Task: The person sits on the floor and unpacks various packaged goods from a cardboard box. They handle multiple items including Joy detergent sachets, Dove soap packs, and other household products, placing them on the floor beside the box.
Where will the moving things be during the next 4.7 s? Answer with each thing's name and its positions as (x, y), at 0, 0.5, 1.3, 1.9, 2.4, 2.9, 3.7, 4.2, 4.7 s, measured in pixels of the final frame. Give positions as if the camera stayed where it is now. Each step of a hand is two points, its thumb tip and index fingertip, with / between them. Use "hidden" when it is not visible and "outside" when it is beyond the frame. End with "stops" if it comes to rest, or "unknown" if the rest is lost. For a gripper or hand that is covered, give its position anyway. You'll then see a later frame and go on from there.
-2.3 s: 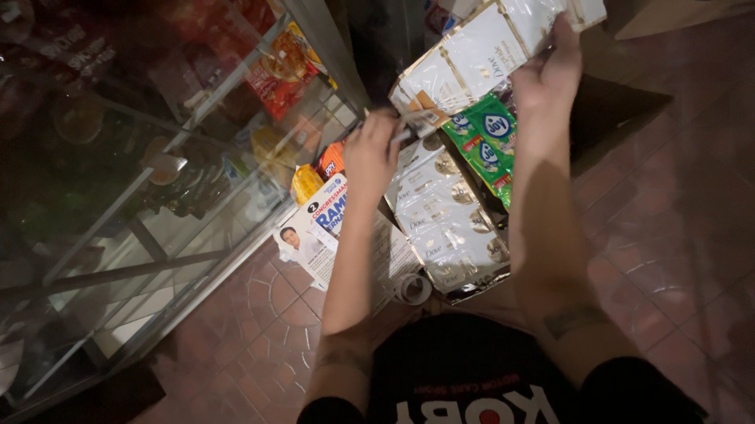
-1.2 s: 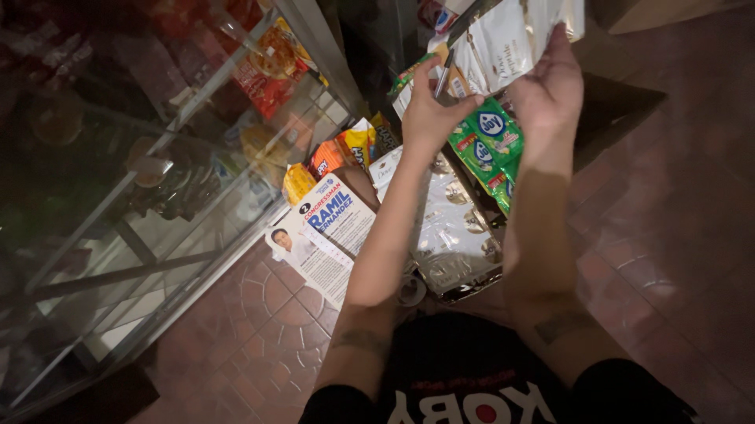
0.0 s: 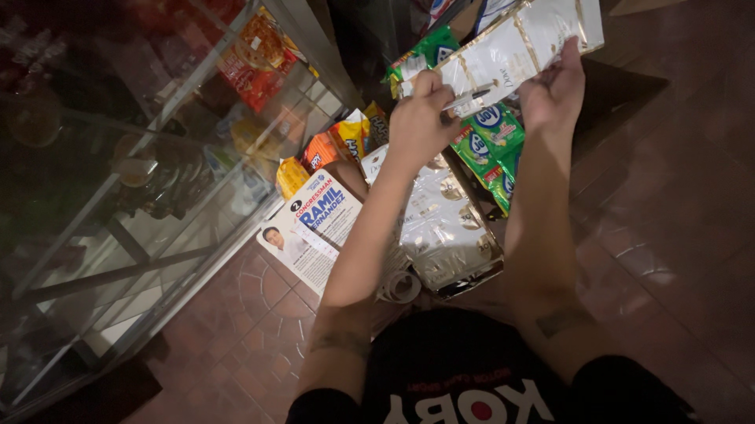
white and gold Dove sachet strip: (507, 59) (461, 98) (456, 95) (453, 96) (456, 100) (458, 106) (518, 85) (510, 43) outside
pen: (467, 98) (453, 97) (449, 107) (392, 92) (416, 92) (445, 100) (372, 99) (388, 75) (453, 72)
left hand: (456, 121)/(451, 101) (444, 125)/(446, 105) (445, 121)/(446, 106) (380, 106)/(377, 97) (435, 109)/(402, 82) (439, 112)/(437, 91) (370, 109)/(345, 89) (392, 81)/(381, 65) (467, 76)/(470, 60)
right hand: (574, 41)/(554, 24) (543, 43)/(552, 26) (441, 73)/(450, 71) (476, 59)/(478, 65) (464, 69)/(466, 72) (451, 88)/(458, 82) (567, 53)/(580, 39) unknown

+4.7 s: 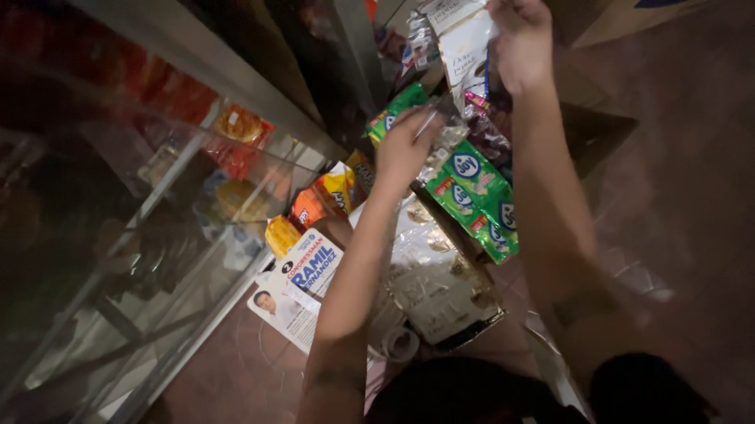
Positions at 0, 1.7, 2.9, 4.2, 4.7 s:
white and gold Dove sachet strip: (458, 53) (505, 41) (463, 59) stops
pen: (425, 124) (420, 19) (477, 91) (501, 91) (490, 87)
maroon foil sachet strip: (488, 127) (488, 127) (494, 106) (495, 124) (502, 130)
left hand: (437, 126)/(439, 112) outside (472, 103)/(471, 96) (503, 96)/(505, 92) (494, 97)/(497, 93)
right hand: (501, 3)/outside (540, 37)/(536, 27) (497, 86)/(499, 79) (520, 142)/(520, 145) (501, 127)/(496, 131)

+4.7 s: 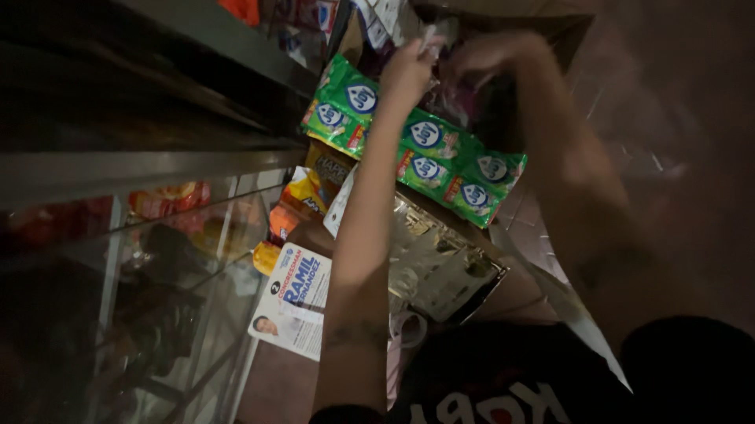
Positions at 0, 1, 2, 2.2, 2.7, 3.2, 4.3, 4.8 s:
pink and white Head & Shoulders sachet strip: hidden (388, 102) (346, 224) (512, 192) (387, 176) (348, 188) (316, 220) (306, 231)
pen: (425, 42) (258, 138) (245, 248) (219, 293) (242, 258) (272, 215) (213, 251) hidden
yellow promo tape band: hidden (365, 100) (274, 221) (254, 274) (252, 182) hidden hidden hidden
maroon foil sachet strip: (454, 88) hidden (454, 169) hidden hidden hidden hidden hidden
left hand: (433, 53)/(436, 45) (290, 116)/(271, 97) (265, 243)/(256, 241) (244, 264)/(232, 263) (304, 158)/(291, 149) (309, 210)/(303, 183) (244, 230)/(227, 224) (222, 238)/(214, 242)
right hand: (453, 84)/(449, 88) (424, 96)/(403, 61) (366, 223)/(348, 192) (410, 205)/(400, 177) (413, 147)/(407, 133) (409, 89)/(403, 101) (344, 184)/(322, 157) unknown

